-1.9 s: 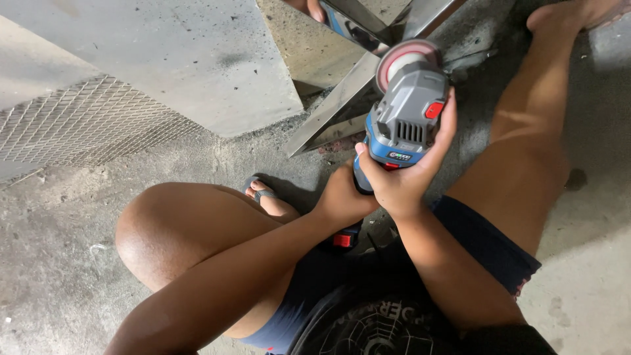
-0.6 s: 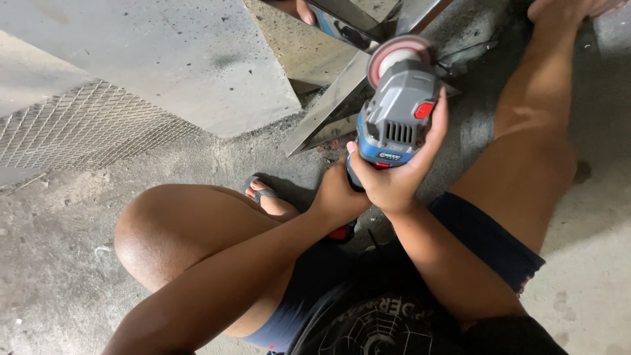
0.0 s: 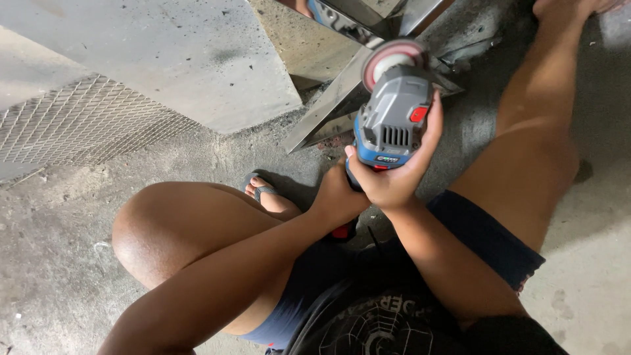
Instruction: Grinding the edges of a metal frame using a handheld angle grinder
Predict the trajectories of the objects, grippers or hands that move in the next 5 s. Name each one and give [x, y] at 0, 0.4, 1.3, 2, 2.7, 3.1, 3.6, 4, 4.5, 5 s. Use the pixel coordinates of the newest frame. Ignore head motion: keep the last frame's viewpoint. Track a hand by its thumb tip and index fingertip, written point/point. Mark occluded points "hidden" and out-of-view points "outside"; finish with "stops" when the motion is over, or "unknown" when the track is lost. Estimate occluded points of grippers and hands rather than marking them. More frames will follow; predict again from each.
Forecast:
blue and gray cordless angle grinder: [385, 150] [386, 148] [392, 144] [386, 145] [396, 145] [390, 139] [390, 137] [384, 139] [379, 132] [388, 144]
left hand: [373, 195]/[365, 166] [375, 193]/[367, 169] [382, 201]/[364, 172] [378, 197]/[367, 163] [381, 199]/[369, 169] [383, 197]/[375, 162] [386, 199]/[376, 165] [384, 201]/[377, 162] [379, 197]/[364, 157] [386, 208]/[362, 172]
right hand: [356, 150]/[433, 97] [356, 147]/[433, 100] [353, 148]/[436, 85] [348, 148]/[431, 81] [364, 146]/[440, 95] [349, 142]/[437, 67] [350, 143]/[437, 65] [343, 146]/[429, 63] [332, 140]/[421, 46] [386, 156]/[389, 110]

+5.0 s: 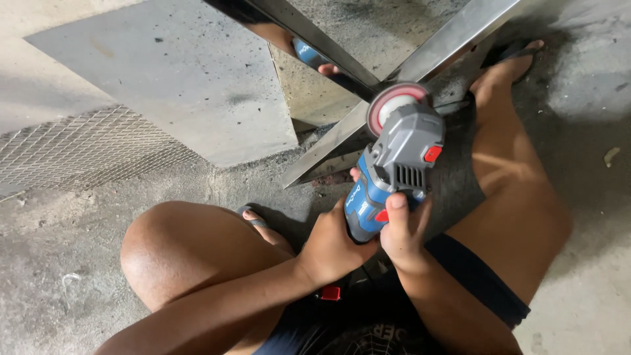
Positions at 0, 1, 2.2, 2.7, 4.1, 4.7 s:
blue and gray cordless angle grinder: [388, 185] [373, 178] [386, 176] [390, 173] [373, 181] [361, 179]
left hand: [385, 243]/[361, 208] [377, 225]/[355, 199] [380, 228]/[359, 199] [382, 225]/[363, 199] [383, 224]/[359, 195] [378, 216]/[354, 188]
right hand: [390, 197]/[391, 156] [377, 176]/[384, 128] [397, 177]/[387, 144] [404, 172]/[393, 146] [380, 181]/[385, 132] [364, 183]/[367, 125]

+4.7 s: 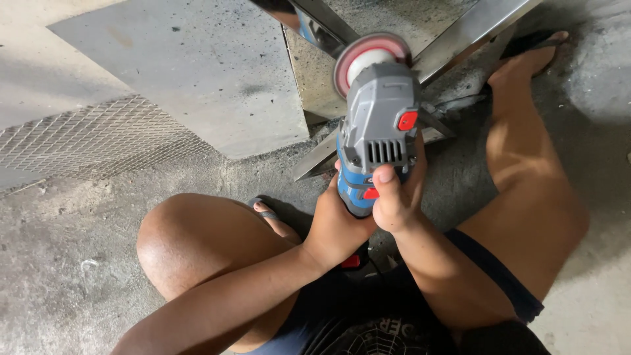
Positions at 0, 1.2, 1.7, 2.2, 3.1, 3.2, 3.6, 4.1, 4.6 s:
blue and gray cordless angle grinder: [374, 170] [365, 160] [372, 159] [341, 142] [358, 151] [350, 152] [319, 149] [315, 153] [318, 159]
left hand: [389, 207]/[364, 179] [386, 210]/[358, 181] [387, 222]/[359, 188] [366, 199]/[340, 171] [376, 213]/[349, 184] [374, 209]/[348, 179] [353, 208]/[328, 181] [348, 207]/[318, 177] [357, 215]/[327, 187]
right hand: [379, 171]/[382, 113] [370, 159]/[375, 98] [379, 155]/[383, 106] [336, 140]/[344, 64] [363, 148]/[372, 97] [353, 149]/[362, 90] [307, 150]/[312, 70] [305, 155]/[313, 66] [303, 160]/[311, 79]

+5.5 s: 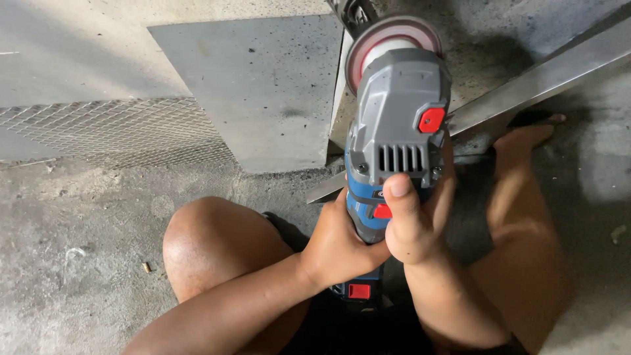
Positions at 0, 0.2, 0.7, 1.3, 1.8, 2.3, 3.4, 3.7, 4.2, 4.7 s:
blue and gray cordless angle grinder: [387, 180] [380, 175] [380, 181] [370, 177] [376, 182] [373, 177] [380, 170] [379, 166] [411, 186] [467, 224]
left hand: [393, 240]/[378, 197] [393, 231]/[377, 192] [393, 236]/[380, 198] [387, 226]/[374, 201] [392, 235]/[374, 195] [396, 223]/[373, 198] [399, 221]/[376, 198] [405, 222]/[376, 193] [399, 266]/[399, 218] [431, 335]/[441, 304]
right hand: [395, 182]/[407, 115] [387, 173]/[398, 105] [385, 181]/[400, 109] [373, 176]/[390, 96] [378, 180]/[391, 107] [366, 172]/[396, 100] [385, 166]/[392, 112] [389, 159]/[387, 103] [447, 185]/[450, 109] [571, 167]/[472, 133]

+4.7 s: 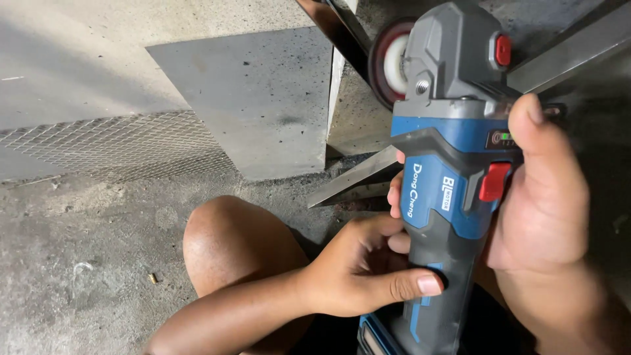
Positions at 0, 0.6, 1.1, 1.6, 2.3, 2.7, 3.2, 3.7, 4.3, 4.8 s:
blue and gray cordless angle grinder: [451, 177] [447, 199] [442, 206] [446, 204] [444, 206] [433, 199] [425, 193] [446, 208] [452, 206] [456, 200]
left hand: [428, 288]/[436, 262] [426, 313]/[428, 283] [423, 326]/[421, 293] [425, 319]/[421, 295] [426, 331]/[420, 299] [419, 327]/[411, 297] [411, 325]/[405, 296] [427, 309]/[419, 290] [435, 295]/[430, 275] [434, 271]/[427, 266]
right hand: [527, 107]/[447, 96] [538, 116]/[419, 126] [547, 112]/[405, 140] [548, 104]/[405, 158] [567, 104]/[407, 151] [558, 105]/[443, 98] [554, 106]/[572, 134] [553, 126]/[419, 142] [549, 127]/[424, 134] [536, 151]/[440, 150]

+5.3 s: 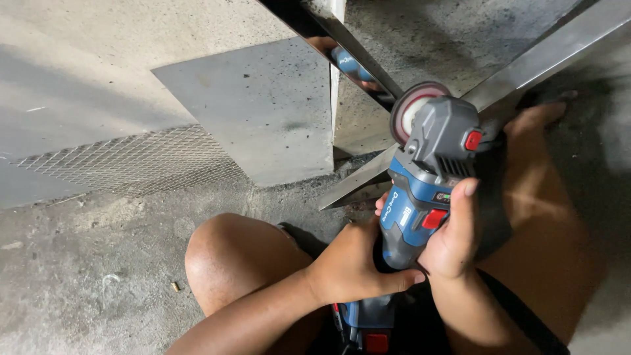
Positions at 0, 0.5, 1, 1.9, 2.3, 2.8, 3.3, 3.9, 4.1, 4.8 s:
blue and gray cordless angle grinder: [421, 195] [401, 185] [401, 192] [394, 188] [394, 191] [377, 174] [384, 185] [358, 170] [356, 172] [362, 166]
left hand: [411, 282]/[398, 240] [392, 253]/[376, 213] [386, 257]/[373, 220] [398, 240]/[371, 211] [397, 247]/[374, 214] [393, 221]/[365, 192] [401, 234]/[372, 207] [375, 217]/[362, 193] [373, 218]/[362, 190] [378, 219]/[365, 189]
right hand: [474, 187]/[417, 161] [434, 175]/[415, 129] [430, 182]/[402, 147] [418, 179]/[405, 139] [417, 182]/[408, 145] [400, 163]/[400, 107] [405, 176]/[399, 124] [377, 162]/[369, 103] [375, 164]/[370, 108] [382, 154]/[376, 101]

